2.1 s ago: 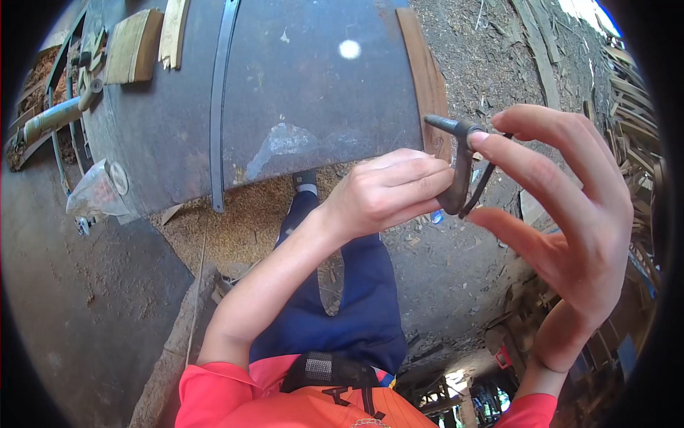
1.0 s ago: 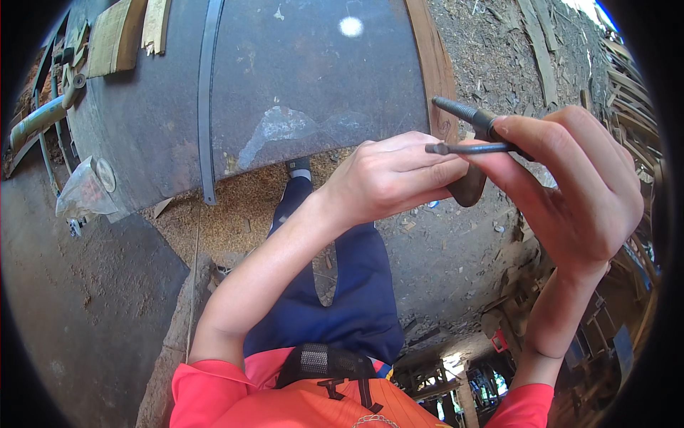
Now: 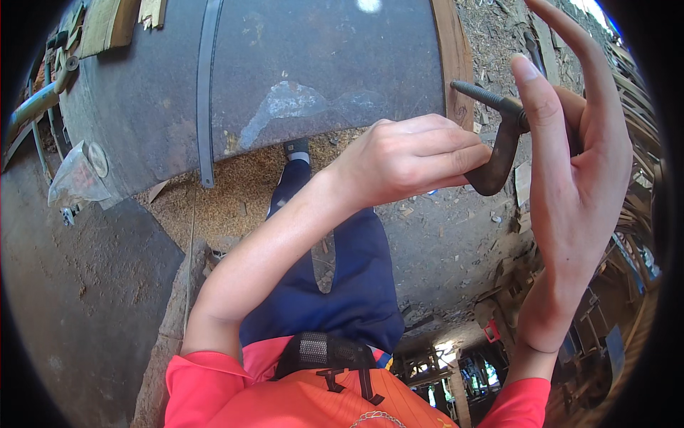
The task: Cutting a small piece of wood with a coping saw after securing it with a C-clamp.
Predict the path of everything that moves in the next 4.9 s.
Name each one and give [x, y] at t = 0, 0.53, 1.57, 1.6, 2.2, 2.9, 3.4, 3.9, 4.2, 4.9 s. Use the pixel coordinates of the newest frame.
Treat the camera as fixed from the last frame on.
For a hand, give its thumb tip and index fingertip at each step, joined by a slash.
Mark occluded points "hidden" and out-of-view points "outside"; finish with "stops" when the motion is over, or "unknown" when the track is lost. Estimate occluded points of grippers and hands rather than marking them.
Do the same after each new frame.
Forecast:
metal C-clamp: [504, 150] [500, 142] [506, 155] [509, 157] [505, 155] [487, 124] stops
long flat saw blade: [204, 73] [204, 73] [204, 73] [204, 73] [204, 73] [204, 73] [199, 29] [188, 62] [202, 104] [522, 122]
left hand: [462, 178]/[478, 151] [457, 179]/[473, 146] [484, 207]/[507, 106] [482, 208]/[504, 107] [480, 199]/[506, 104] [431, 190]/[456, 58] [231, 99]/[204, 116] [201, 83]/[182, 106] [196, 115]/[193, 141] [438, 45]/[448, 4]
right hand: [528, 72]/[518, 40] [573, 151]/[543, 70] [554, 175]/[578, 118] [544, 177]/[577, 125] [541, 129]/[542, 131] [550, 173]/[511, 191] [417, 218]/[424, 216] [351, 221]/[358, 216] [249, 176]/[237, 193] [496, 239]/[528, 193]

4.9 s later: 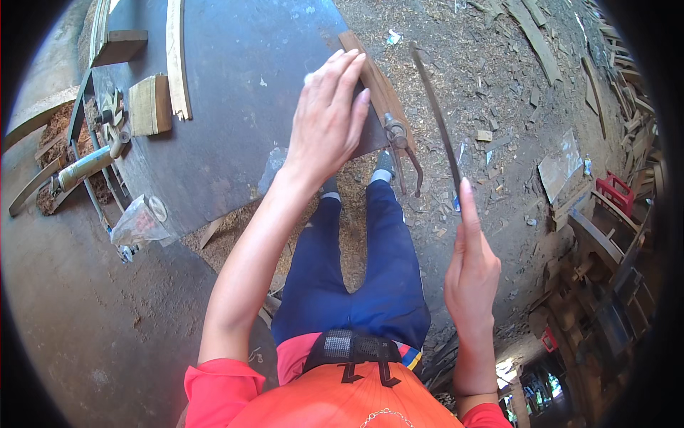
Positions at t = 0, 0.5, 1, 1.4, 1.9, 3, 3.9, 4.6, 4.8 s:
long flat saw blade: [441, 126] [414, 144] [397, 105] [388, 90] [406, 121] [396, 96] [412, 131] [413, 123] [402, 90]
reddish-brown wood strip: [379, 86] [379, 90] [383, 94] [382, 93] [385, 97] [389, 99] [385, 100] [380, 94] [385, 91]
left hand: [368, 92]/[364, 57] [376, 105]/[368, 65] [379, 103]/[367, 65] [379, 104]/[368, 67] [380, 104]/[370, 67] [382, 105]/[375, 65] [378, 103]/[372, 65] [383, 106]/[371, 66] [389, 103]/[375, 66]
right hand: [466, 231]/[470, 182] [451, 242]/[441, 187] [429, 190]/[415, 124] [426, 171]/[405, 116] [452, 219]/[434, 162] [433, 177]/[417, 120] [439, 182]/[442, 181] [443, 161]/[455, 178] [414, 98]/[434, 117]

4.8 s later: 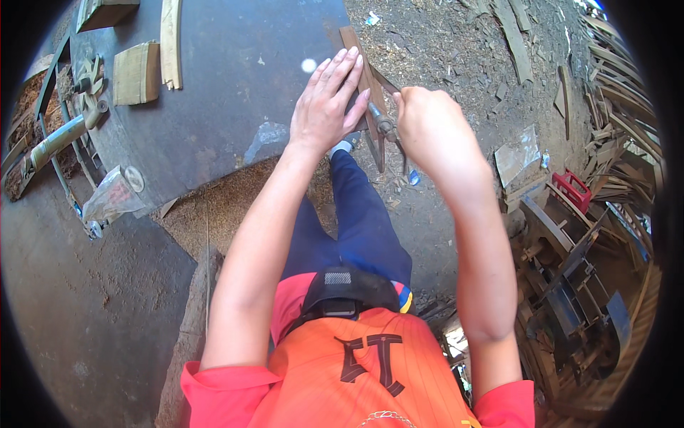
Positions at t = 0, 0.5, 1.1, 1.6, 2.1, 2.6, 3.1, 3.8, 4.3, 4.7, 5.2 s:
metal C-clamp: [383, 135] [383, 135] [382, 144] [379, 138] [379, 137] [380, 136] [367, 143] [365, 147] [367, 146] [373, 141] [373, 141]
right hand: [397, 95]/[410, 111] [398, 102]/[407, 116] [400, 160]/[406, 162] [398, 158]/[384, 171] [395, 154]/[376, 169] [402, 185]/[386, 174] [369, 141]/[354, 149] [360, 139]/[351, 133] [368, 138]/[354, 139] [420, 101]/[433, 100] [419, 119]/[427, 122]

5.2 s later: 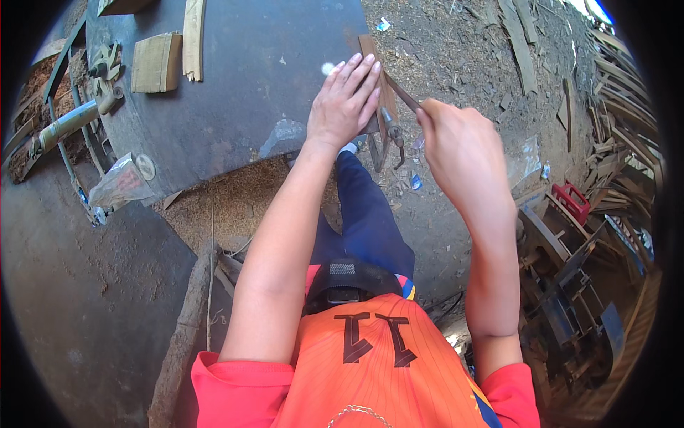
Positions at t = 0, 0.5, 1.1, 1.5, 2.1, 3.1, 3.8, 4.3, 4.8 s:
long flat saw blade: [406, 98] [396, 82] [392, 80] [401, 79] [399, 84] stops
right hand: [432, 124]/[439, 128] [419, 85]/[432, 97] [419, 79]/[423, 80] [424, 75]/[418, 72] [427, 81]/[422, 79] [414, 85]/[411, 79] [413, 86]/[407, 83] [412, 83]/[408, 83] [417, 83]/[412, 85]

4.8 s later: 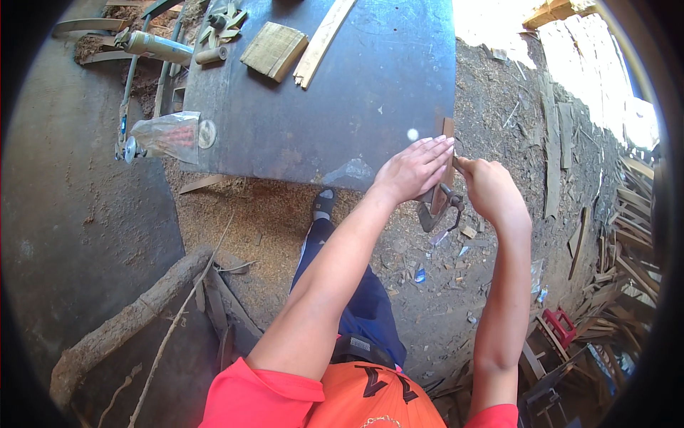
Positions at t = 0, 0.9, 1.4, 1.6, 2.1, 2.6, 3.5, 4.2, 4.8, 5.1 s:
right hand: [474, 169]/[468, 171] [465, 164]/[459, 160] [469, 167]/[466, 162] [477, 172]/[475, 166] [476, 172]/[470, 171] [467, 177]/[457, 166] [478, 147]/[481, 158] [480, 165]/[480, 173] [470, 169]/[471, 181] [466, 183]/[468, 186]

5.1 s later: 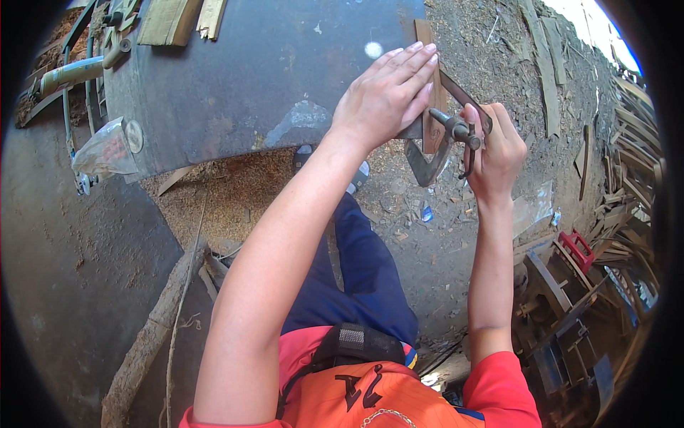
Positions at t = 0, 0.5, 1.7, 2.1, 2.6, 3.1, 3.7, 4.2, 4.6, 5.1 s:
long flat saw blade: [460, 94] [472, 103] [482, 113] [525, 149] [539, 190] [557, 164] [551, 169] [548, 163] [551, 160] [536, 187]
right hand: [469, 106]/[473, 111] [488, 108]/[492, 122] [519, 139]/[510, 120] [599, 229]/[598, 196] [544, 324]/[611, 302] [630, 247]/[613, 196] [606, 228]/[582, 227] [606, 223]/[579, 227] [613, 224]/[588, 218] [582, 257]/[559, 254]

